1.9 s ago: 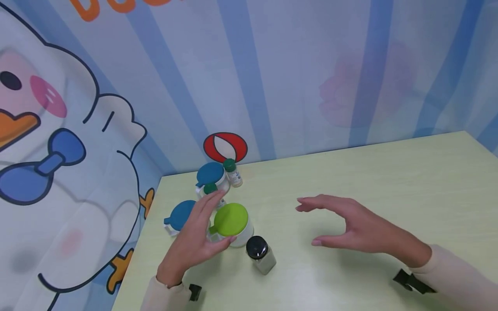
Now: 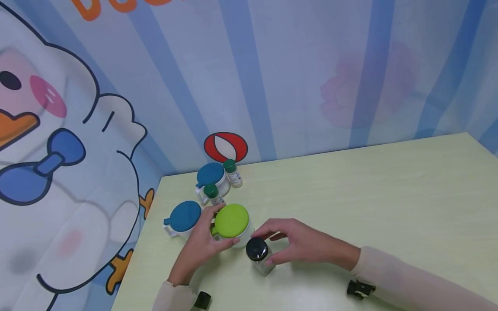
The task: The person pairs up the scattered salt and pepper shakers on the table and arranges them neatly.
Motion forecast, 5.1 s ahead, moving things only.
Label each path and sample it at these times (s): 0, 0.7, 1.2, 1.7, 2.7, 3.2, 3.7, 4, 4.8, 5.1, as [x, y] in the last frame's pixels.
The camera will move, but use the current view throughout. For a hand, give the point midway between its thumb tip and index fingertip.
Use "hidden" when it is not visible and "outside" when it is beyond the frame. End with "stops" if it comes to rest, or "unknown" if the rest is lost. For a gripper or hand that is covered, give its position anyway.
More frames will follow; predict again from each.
white seasoning pot with lime green lid: [233, 225] [234, 225] [234, 226] [234, 226] [234, 226] [235, 225] [247, 220] [259, 217] [293, 210] [304, 211]
glass shaker with black cap: [261, 256] [261, 256] [261, 257] [261, 257] [261, 258] [265, 254] [289, 241] [311, 231] [358, 212] [372, 208]
left hand: [233, 215] [233, 215] [234, 216] [234, 216] [236, 216] [236, 214] [247, 208] [259, 205] [292, 200] [302, 200]
right hand: [256, 241] [254, 243] [255, 244] [255, 245] [255, 247] [259, 242] [282, 229] [303, 218] [350, 200] [364, 194]

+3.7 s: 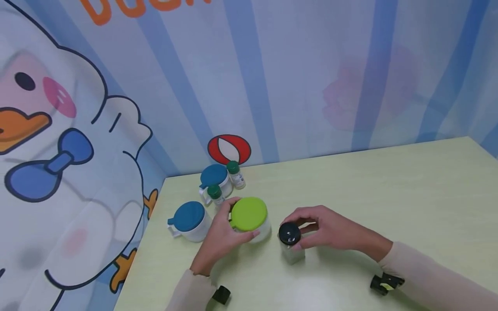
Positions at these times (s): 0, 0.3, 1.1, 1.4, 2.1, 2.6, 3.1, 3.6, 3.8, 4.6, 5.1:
white seasoning pot with lime green lid: [251, 219] [263, 215] [297, 210] [308, 210] [339, 209] [358, 208] [371, 206] [380, 206] stops
glass shaker with black cap: [292, 242] [313, 232] [360, 214] [375, 210] [396, 202] [405, 200] [412, 198] [416, 197] stops
left hand: [250, 209] [262, 206] [294, 201] [304, 202] [333, 202] [350, 201] [362, 199] [371, 199] [372, 199] [363, 193] [366, 194]
right hand: [285, 230] [306, 219] [353, 202] [366, 197] [385, 190] [395, 188] [402, 187] [404, 186] stops

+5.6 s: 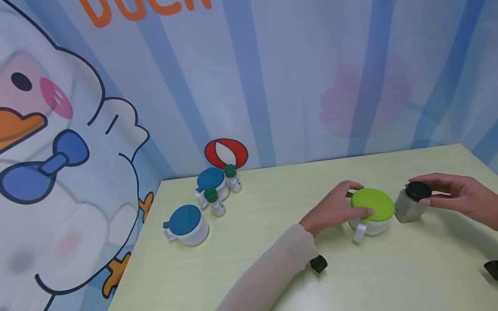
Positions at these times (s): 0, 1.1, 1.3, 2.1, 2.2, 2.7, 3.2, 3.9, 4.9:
white seasoning pot with lime green lid: [371, 212] [373, 209] [373, 209] [376, 209] [376, 209] [378, 209] [378, 207] [379, 206] [381, 204]

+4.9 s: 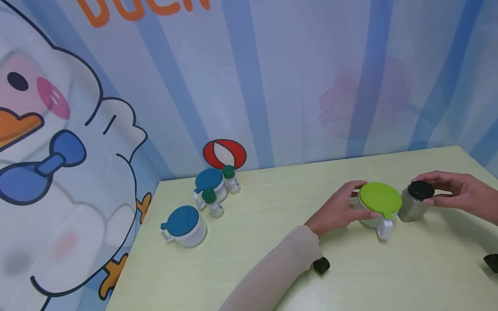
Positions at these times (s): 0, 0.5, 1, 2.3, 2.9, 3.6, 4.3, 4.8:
left hand: [361, 195] [359, 193] [351, 190] [294, 193] [268, 194] [231, 197] [199, 200] [185, 204]

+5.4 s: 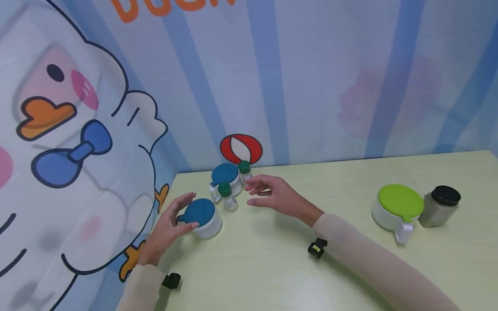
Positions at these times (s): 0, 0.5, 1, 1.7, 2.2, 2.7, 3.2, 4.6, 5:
white seasoning pot with blue lid: [202, 219] [208, 222] [211, 222] [211, 224] [211, 224] stops
left hand: [200, 203] [203, 207] [205, 210] [207, 211] [209, 212] [209, 212] [211, 213] stops
right hand: [246, 189] [237, 188] [230, 185] [226, 187] stops

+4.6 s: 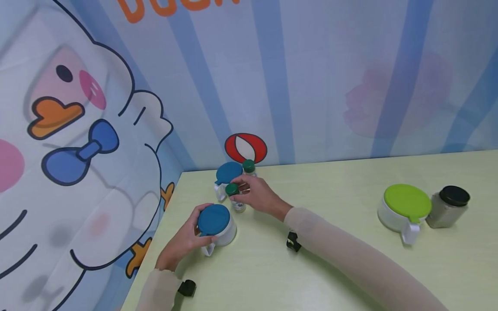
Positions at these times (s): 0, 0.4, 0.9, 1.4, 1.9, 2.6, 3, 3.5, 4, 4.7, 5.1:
white seasoning pot with blue lid: [216, 225] [217, 225] [216, 225] [216, 225] [216, 225] [214, 219] [217, 216] [227, 213] [241, 209] [263, 204] [272, 203]
small white shaker with green cap: [236, 197] [235, 197] [236, 197] [236, 198] [237, 197] [242, 197] [249, 194] [260, 196] [277, 195] [308, 197] [321, 194]
left hand: [218, 214] [219, 213] [219, 214] [219, 213] [218, 213] [216, 207] [219, 204] [228, 200] [242, 197] [262, 193] [271, 193]
right hand: [231, 189] [231, 190] [232, 189] [232, 189] [232, 190] [236, 189] [243, 186] [254, 187] [270, 184] [301, 186] [313, 186]

